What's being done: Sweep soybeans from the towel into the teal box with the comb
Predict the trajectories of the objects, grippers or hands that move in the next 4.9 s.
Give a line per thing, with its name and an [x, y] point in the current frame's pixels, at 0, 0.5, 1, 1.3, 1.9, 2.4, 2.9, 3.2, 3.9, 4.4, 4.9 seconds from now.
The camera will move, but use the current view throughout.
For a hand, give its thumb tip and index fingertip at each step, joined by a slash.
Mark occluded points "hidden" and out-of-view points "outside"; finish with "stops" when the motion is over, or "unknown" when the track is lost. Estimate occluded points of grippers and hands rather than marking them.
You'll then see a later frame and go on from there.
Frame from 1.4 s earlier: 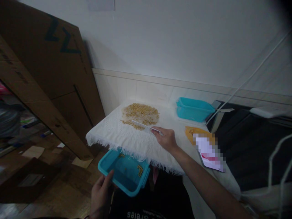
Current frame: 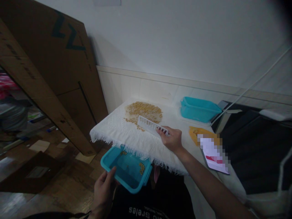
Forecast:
white plastic comb: [152, 127] [157, 130] [154, 135] [151, 136] [146, 140] [143, 146] [150, 127] [152, 128] [150, 129] stops
right hand: [158, 130]/[157, 130] [163, 133]/[163, 134] [160, 138]/[158, 138] [157, 138]/[154, 138] [153, 143]/[150, 143] [150, 150]/[147, 150] [157, 130]/[155, 129] [158, 130]/[158, 130] [156, 131]/[155, 131] [158, 133]/[157, 133] [156, 134]/[155, 134]

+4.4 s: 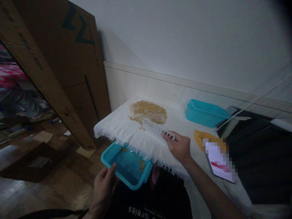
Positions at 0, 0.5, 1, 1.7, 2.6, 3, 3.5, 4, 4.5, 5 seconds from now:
teal plastic box: [127, 164] [127, 164] [126, 162] [127, 163] [126, 162] [126, 162] [126, 162] [124, 160] stops
white plastic comb: [157, 130] [156, 131] [148, 134] [146, 151] [157, 129] [157, 129] [155, 130] [147, 129] [146, 132] [145, 135]
right hand: [164, 134]/[163, 134] [162, 135]/[161, 135] [155, 136]/[152, 136] [156, 151]/[153, 151] [163, 133]/[161, 132] [163, 134]/[161, 133] [162, 134]/[161, 133] [154, 132]/[153, 131] [153, 135]/[151, 134] [152, 137]/[150, 136]

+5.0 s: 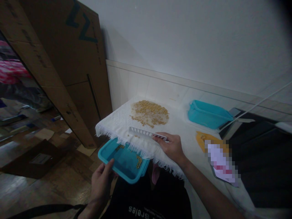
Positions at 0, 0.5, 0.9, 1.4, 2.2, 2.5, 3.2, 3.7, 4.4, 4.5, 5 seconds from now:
teal plastic box: [124, 159] [122, 157] [122, 158] [123, 159] [127, 162] stops
white plastic comb: [147, 134] [144, 144] [150, 130] [163, 124] [168, 120] [165, 121] [163, 123] [170, 131] [170, 131] [169, 131] [165, 129]
right hand: [154, 137]/[152, 136] [149, 145]/[145, 144] [155, 134]/[155, 136] [168, 123]/[170, 123] [173, 122]/[174, 125] [171, 123]/[171, 126] [170, 125]/[169, 126] [178, 133]/[176, 133] [177, 134]/[176, 134] [176, 134]/[175, 134] [171, 131]/[170, 131]

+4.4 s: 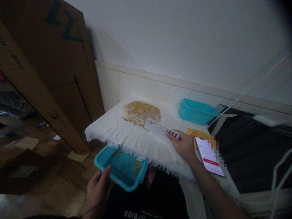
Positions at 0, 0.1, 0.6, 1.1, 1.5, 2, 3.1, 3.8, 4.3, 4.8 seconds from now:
white plastic comb: [161, 131] [160, 130] [156, 128] [151, 126] [151, 127] [149, 132] [137, 150] [156, 119] [154, 120] [152, 122]
right hand: [168, 133]/[167, 133] [167, 133]/[166, 133] [162, 130]/[162, 130] [157, 126]/[157, 127] [157, 128]/[156, 127] [156, 133]/[155, 133] [148, 152]/[143, 152] [161, 121]/[162, 122] [159, 122]/[159, 121] [158, 125]/[157, 124]

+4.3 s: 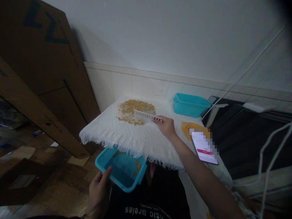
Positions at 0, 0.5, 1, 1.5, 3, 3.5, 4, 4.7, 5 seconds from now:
teal plastic box: [121, 167] [121, 168] [121, 167] [121, 167] [128, 173] [128, 172] [127, 172] stops
white plastic comb: [148, 117] [146, 119] [147, 120] [148, 121] [154, 125] [159, 127] [156, 134] [161, 129] [161, 129]
left hand: [112, 166]/[112, 169] [112, 166]/[112, 168] [111, 166]/[111, 169] [113, 167]/[111, 170] [117, 172]/[115, 183] [117, 172]/[115, 182] unknown
right hand: [153, 119]/[153, 118] [151, 122]/[151, 121] [153, 122]/[152, 121] [154, 122]/[154, 122] [159, 129]/[160, 136] [164, 131]/[168, 141] [163, 138]/[170, 149] [168, 132]/[175, 143] [167, 133]/[174, 143]

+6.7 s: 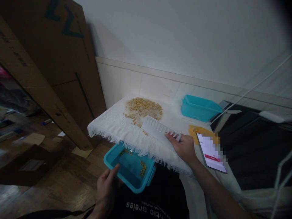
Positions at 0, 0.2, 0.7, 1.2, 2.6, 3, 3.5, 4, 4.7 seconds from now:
teal plastic box: [130, 167] [129, 167] [129, 166] [128, 165] [128, 165] [128, 165] [127, 165] [125, 163] [124, 162]
white plastic comb: [160, 130] [159, 130] [155, 132] [152, 139] [162, 133] [162, 133] [160, 133] [152, 131] [146, 142]
left hand: [119, 165]/[117, 176] [119, 165]/[117, 175] [118, 164]/[117, 176] [118, 163]/[116, 176] [117, 163]/[115, 176] [118, 163]/[115, 175] [117, 163]/[116, 173] [115, 162]/[114, 173] [113, 161]/[113, 169]
right hand: [166, 135]/[173, 146] [164, 135]/[171, 146] [161, 136]/[163, 144] [159, 143]/[155, 144] [168, 137]/[169, 145] [168, 137]/[169, 144] [166, 138]/[168, 146] [158, 135]/[156, 138] [154, 145]/[150, 145]

